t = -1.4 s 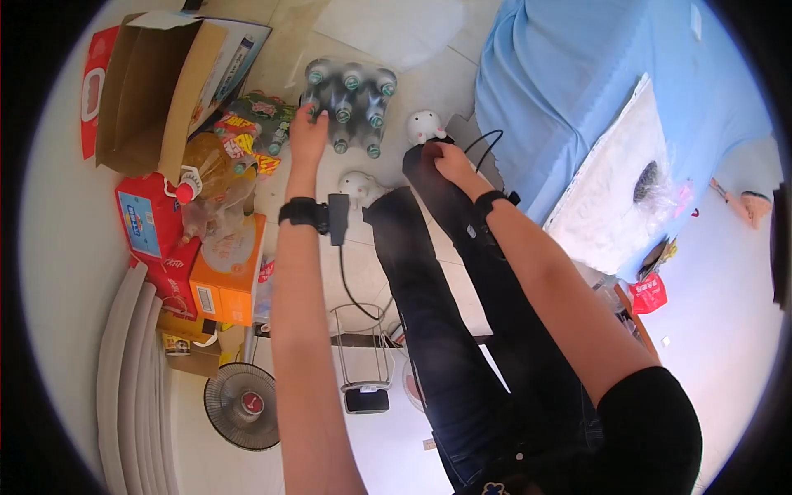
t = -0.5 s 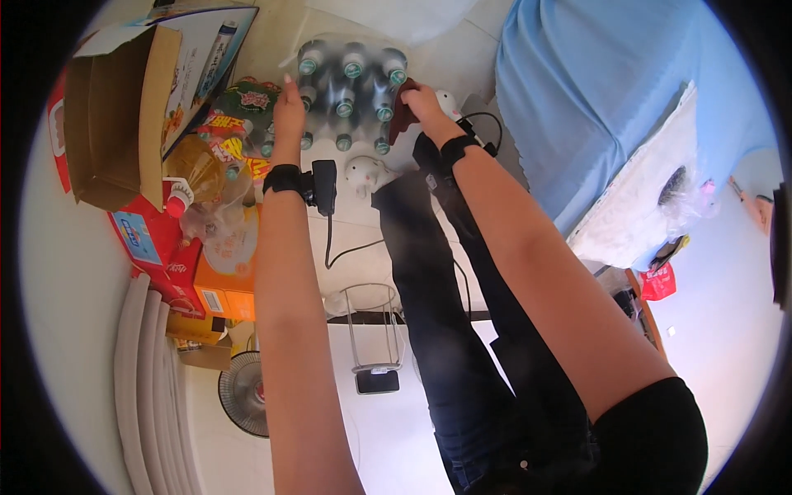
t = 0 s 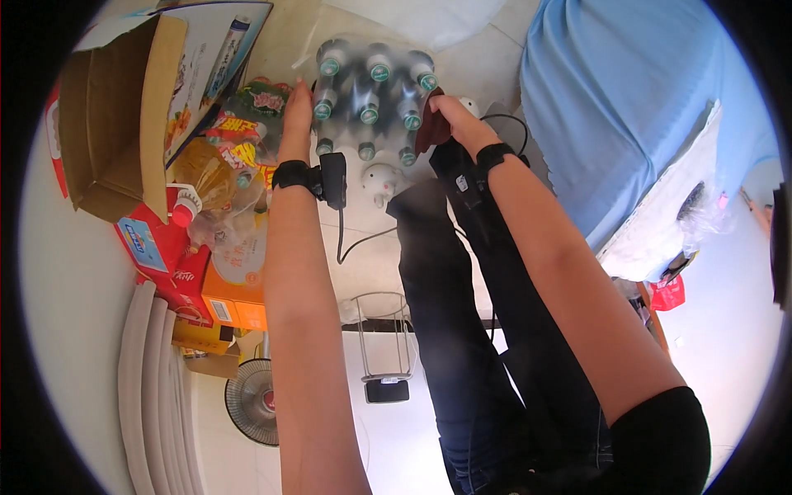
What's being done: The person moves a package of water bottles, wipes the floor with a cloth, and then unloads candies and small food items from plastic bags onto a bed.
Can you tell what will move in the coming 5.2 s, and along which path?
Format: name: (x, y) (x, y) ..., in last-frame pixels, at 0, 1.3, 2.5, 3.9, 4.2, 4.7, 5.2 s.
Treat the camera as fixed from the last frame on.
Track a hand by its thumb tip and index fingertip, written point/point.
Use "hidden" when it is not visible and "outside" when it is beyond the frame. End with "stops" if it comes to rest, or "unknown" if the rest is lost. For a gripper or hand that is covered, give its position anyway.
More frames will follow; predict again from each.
shrink-wrapped pack of bottles: (372, 99) (397, 201) (497, 252) (554, 255) (548, 260) stops
brown cloth: (431, 124) (439, 181) (474, 266) (540, 254) (544, 252) (535, 264) (537, 263)
left hand: (297, 76)/(314, 94) (343, 189)/(353, 187) (480, 203)/(455, 196) (538, 230)/(524, 223) (528, 238)/(514, 232) (525, 248)/(512, 241) (517, 243)/(507, 238)
right hand: (429, 103)/(424, 104) (440, 181)/(437, 179) (488, 248)/(476, 246) (548, 250)/(542, 246) (546, 255)/(540, 252) (540, 259)/(534, 259) (539, 261)/(535, 259)

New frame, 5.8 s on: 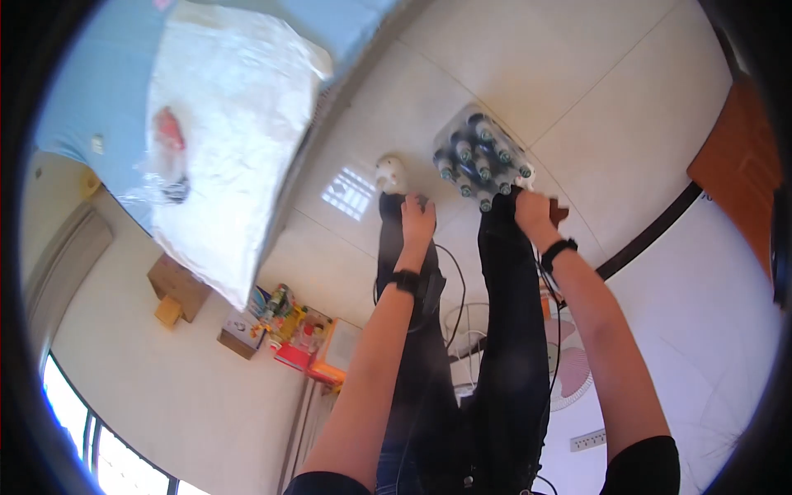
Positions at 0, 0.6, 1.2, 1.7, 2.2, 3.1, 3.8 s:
brown cloth: (556, 213) (584, 254) (625, 309) (612, 220) (653, 108) (443, 43) (435, 30)
left hand: (429, 200)/(419, 190) (336, 375)/(311, 341) (379, 329)/(379, 328) (348, 280)/(361, 295) (397, 270)/(407, 300) (342, 255)/(400, 237) (336, 240)/(385, 204)
right hand: (522, 201)/(524, 202) (587, 244)/(589, 239) (625, 285)/(622, 288) (554, 206)/(586, 187) (601, 109)/(612, 112) (418, 11)/(457, 35) (391, 7)/(409, 33)

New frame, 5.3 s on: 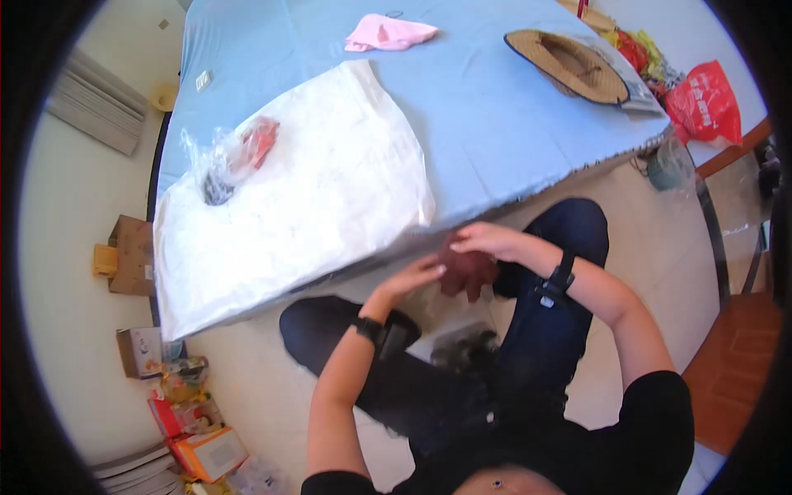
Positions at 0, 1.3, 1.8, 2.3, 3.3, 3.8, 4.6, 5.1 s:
brown cloth: (467, 270) (449, 257) (451, 257) (425, 266) (450, 254) (446, 251) (446, 257) (447, 260)
left hand: (441, 262)/(449, 251) (423, 264)/(441, 274) (428, 247)/(431, 247) (399, 253)/(401, 252) (430, 245)/(432, 244) (428, 242)/(429, 240) (434, 240)/(436, 242) (442, 243)/(439, 249)
right hand: (454, 241)/(445, 244) (450, 241)/(440, 246) (448, 239)/(442, 238) (423, 248)/(418, 246) (459, 231)/(457, 231) (454, 233)/(448, 231) (447, 235)/(444, 231) (444, 238)/(440, 237)

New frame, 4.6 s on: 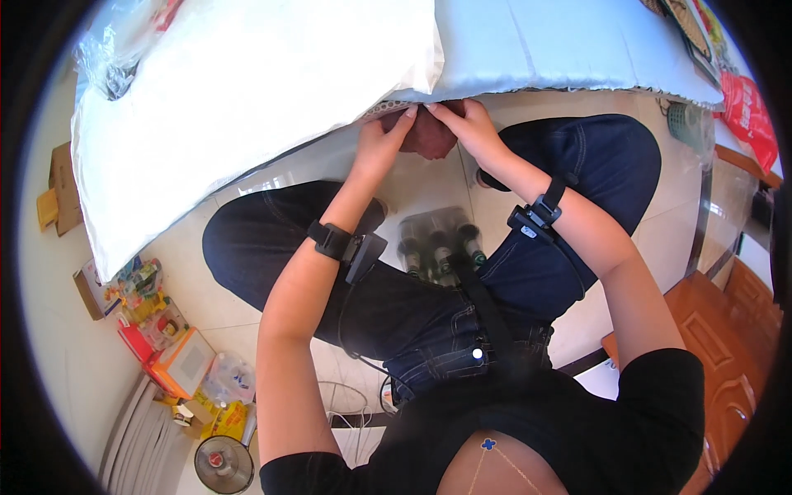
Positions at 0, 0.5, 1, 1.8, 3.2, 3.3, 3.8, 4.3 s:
brown cloth: (426, 132) (427, 138) (428, 133) (430, 132) (508, 146) (531, 148) (618, 141) (373, 38)
white woven sack: (247, 87) (247, 87) (247, 87) (247, 87) (196, 80) (170, 86) (169, 28) (171, 39)
light blue bed sheet: (544, 43) (544, 43) (544, 43) (544, 43) (565, 4) outside outside outside
left hand: (411, 108)/(413, 109) (423, 115)/(417, 120) (436, 125)/(414, 134) (423, 132)/(414, 127) (379, 36)/(377, 8) outside outside (296, 49)/(302, 39)
right hand: (431, 104)/(426, 97) (427, 108)/(420, 105) (420, 105)/(419, 95) (419, 108)/(417, 100) (548, 122)/(540, 110) (560, 124)/(553, 110) (629, 127)/(639, 114) (318, 88)/(308, 64)

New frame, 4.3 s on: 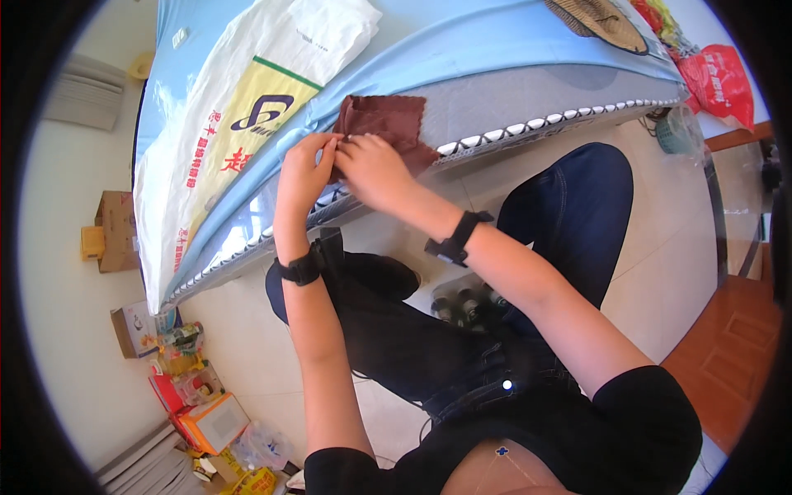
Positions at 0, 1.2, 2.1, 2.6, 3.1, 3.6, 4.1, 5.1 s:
brown cloth: (385, 131) (395, 162) (383, 154) (313, 156) (315, 155) (317, 156) (317, 157) (370, 168)
white woven sack: (241, 124) (275, 143) (268, 145) (238, 141) (242, 134) (244, 134) (244, 133) (242, 122)
left hand: (332, 141)/(335, 135) (339, 143)/(332, 128) (377, 133)/(373, 119) (229, 145)/(224, 139) (235, 142)/(235, 134) (237, 143)/(237, 135) (241, 143)/(238, 136) (237, 152)/(216, 139)
right hand: (350, 172)/(341, 153) (386, 185)/(364, 162) (343, 198)/(324, 182) (287, 197)/(274, 182) (302, 202)/(286, 186) (303, 204)/(291, 190) (303, 205)/(291, 191) (382, 200)/(374, 194)

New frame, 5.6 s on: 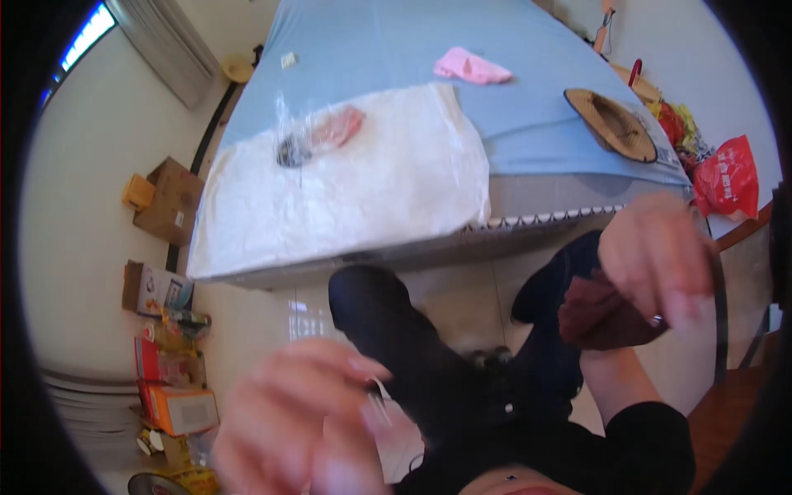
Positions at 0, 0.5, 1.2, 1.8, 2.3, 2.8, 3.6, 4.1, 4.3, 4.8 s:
brown cloth: (603, 314) (629, 397) (544, 151) (537, 160) stops
clear plastic candy bag: (335, 127) (335, 127) (335, 127) (335, 127) (356, 132) (410, 153) (386, 136) (465, 116) (460, 123) (532, 69)
bunch of red and orange wrapped candies: (339, 127) (339, 127) (339, 127) (339, 127) (360, 142) (417, 160) (396, 149) (421, 142) stops

